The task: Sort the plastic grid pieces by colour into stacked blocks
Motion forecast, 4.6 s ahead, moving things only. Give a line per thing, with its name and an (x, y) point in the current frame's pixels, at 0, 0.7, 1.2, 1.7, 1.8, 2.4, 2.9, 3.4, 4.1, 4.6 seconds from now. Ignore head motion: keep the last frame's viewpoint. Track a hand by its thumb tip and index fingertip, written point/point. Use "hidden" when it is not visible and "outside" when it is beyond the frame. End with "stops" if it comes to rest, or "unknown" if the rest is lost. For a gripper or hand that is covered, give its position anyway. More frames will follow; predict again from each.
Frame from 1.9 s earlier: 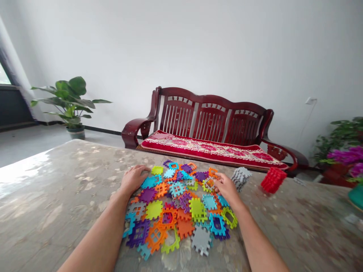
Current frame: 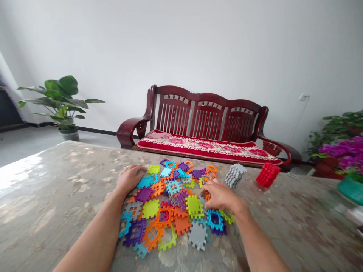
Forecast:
grey solid grid piece: hidden (201, 188) (209, 177) (210, 177) (210, 177) (209, 177) (209, 177) (213, 168) (240, 166) (240, 166)
right hand: (209, 206)/(202, 197) (206, 187)/(200, 180) (208, 183)/(209, 174) (209, 178)/(210, 174) (209, 178)/(210, 175) (208, 179)/(210, 173) (209, 179)/(208, 173) (213, 172)/(216, 162) (238, 167)/(246, 160) (204, 178)/(199, 176)

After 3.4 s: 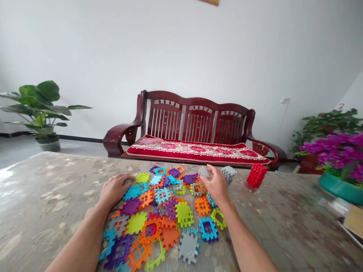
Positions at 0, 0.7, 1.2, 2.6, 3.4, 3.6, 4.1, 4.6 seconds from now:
grey solid grid piece: (204, 172) (230, 168) (229, 169) (229, 169) hidden hidden hidden hidden
grey window grid piece: (197, 188) (197, 188) (195, 187) (204, 187) (230, 166) stops
right hand: (204, 176)/(207, 166) (228, 169)/(236, 162) (195, 183)/(190, 182) (204, 196)/(202, 181) (228, 168)/(235, 160) (227, 168)/(235, 160) (193, 221)/(194, 213) (192, 265)/(180, 236)

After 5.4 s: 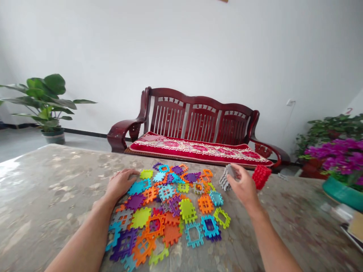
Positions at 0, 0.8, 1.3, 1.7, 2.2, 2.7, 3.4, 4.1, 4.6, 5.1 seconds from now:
stack of grey grid pieces: (226, 180) (226, 180) (230, 175) (231, 175) (238, 176) (246, 176) stops
grey solid grid piece: (231, 172) (233, 168) (233, 167) (234, 167) (241, 167) (249, 168) stops
right hand: (229, 175)/(230, 165) (231, 179)/(248, 174) (222, 185)/(240, 176) (224, 184)/(239, 176) (230, 184)/(243, 179) (236, 183)/(249, 180) unknown

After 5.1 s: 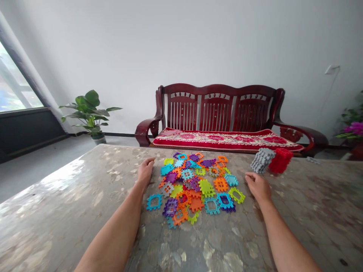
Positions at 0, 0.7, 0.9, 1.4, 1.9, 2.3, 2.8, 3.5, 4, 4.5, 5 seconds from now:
grey window grid piece: (167, 189) (167, 189) (167, 189) (167, 189) (167, 189) (167, 189) (164, 185) (241, 173) (241, 175) (255, 160) (266, 149)
left hand: (153, 161)/(156, 159) (165, 168)/(168, 165) stops
right hand: (247, 177)/(245, 175) (243, 175)/(241, 174) (243, 175)/(239, 174) (242, 175)/(239, 174) (238, 173)/(236, 170) (186, 180)/(178, 179) (170, 189)/(164, 191) (248, 172)/(242, 167) (241, 177)/(243, 167) (253, 164)/(263, 153) (266, 149)/(274, 141)

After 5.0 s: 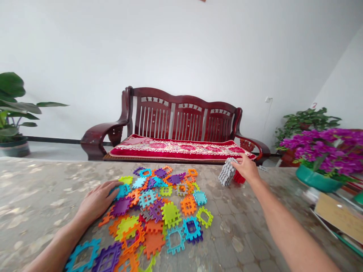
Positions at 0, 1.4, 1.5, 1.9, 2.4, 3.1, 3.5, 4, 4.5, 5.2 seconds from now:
orange frame grid piece: (192, 173) (192, 173) (192, 173) (192, 173) (192, 173) (190, 177) (205, 181) (205, 181) stops
orange arch grid piece: hidden hidden hidden hidden (189, 179) (187, 184) (195, 188) stops
right hand: (232, 162)/(238, 153) (204, 187)/(201, 183) (204, 187)/(201, 183) (203, 186)/(201, 184) (202, 183)/(201, 177) (192, 181)/(187, 177) (208, 178)/(205, 174) (207, 184)/(208, 175) (205, 183)/(208, 181) (200, 188)/(198, 187)

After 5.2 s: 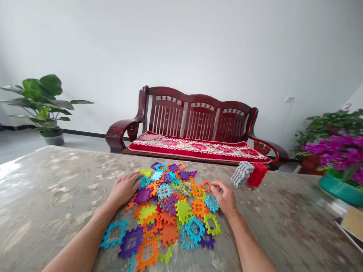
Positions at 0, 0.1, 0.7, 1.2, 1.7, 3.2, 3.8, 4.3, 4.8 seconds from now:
orange arch grid piece: (207, 187) (207, 186) (207, 186) (207, 186) (207, 186) (207, 186) (207, 186) (208, 186) (201, 182)
orange lattice grid piece: (197, 190) (197, 190) (197, 189) (219, 180) (219, 183) stops
right hand: (213, 187)/(211, 185) (208, 190)/(205, 185) (199, 193)/(195, 182) (224, 179)/(222, 177) (225, 181)/(225, 180) (214, 185)/(215, 179) (200, 208)/(198, 201) (212, 194)/(208, 184) (204, 192)/(201, 184)

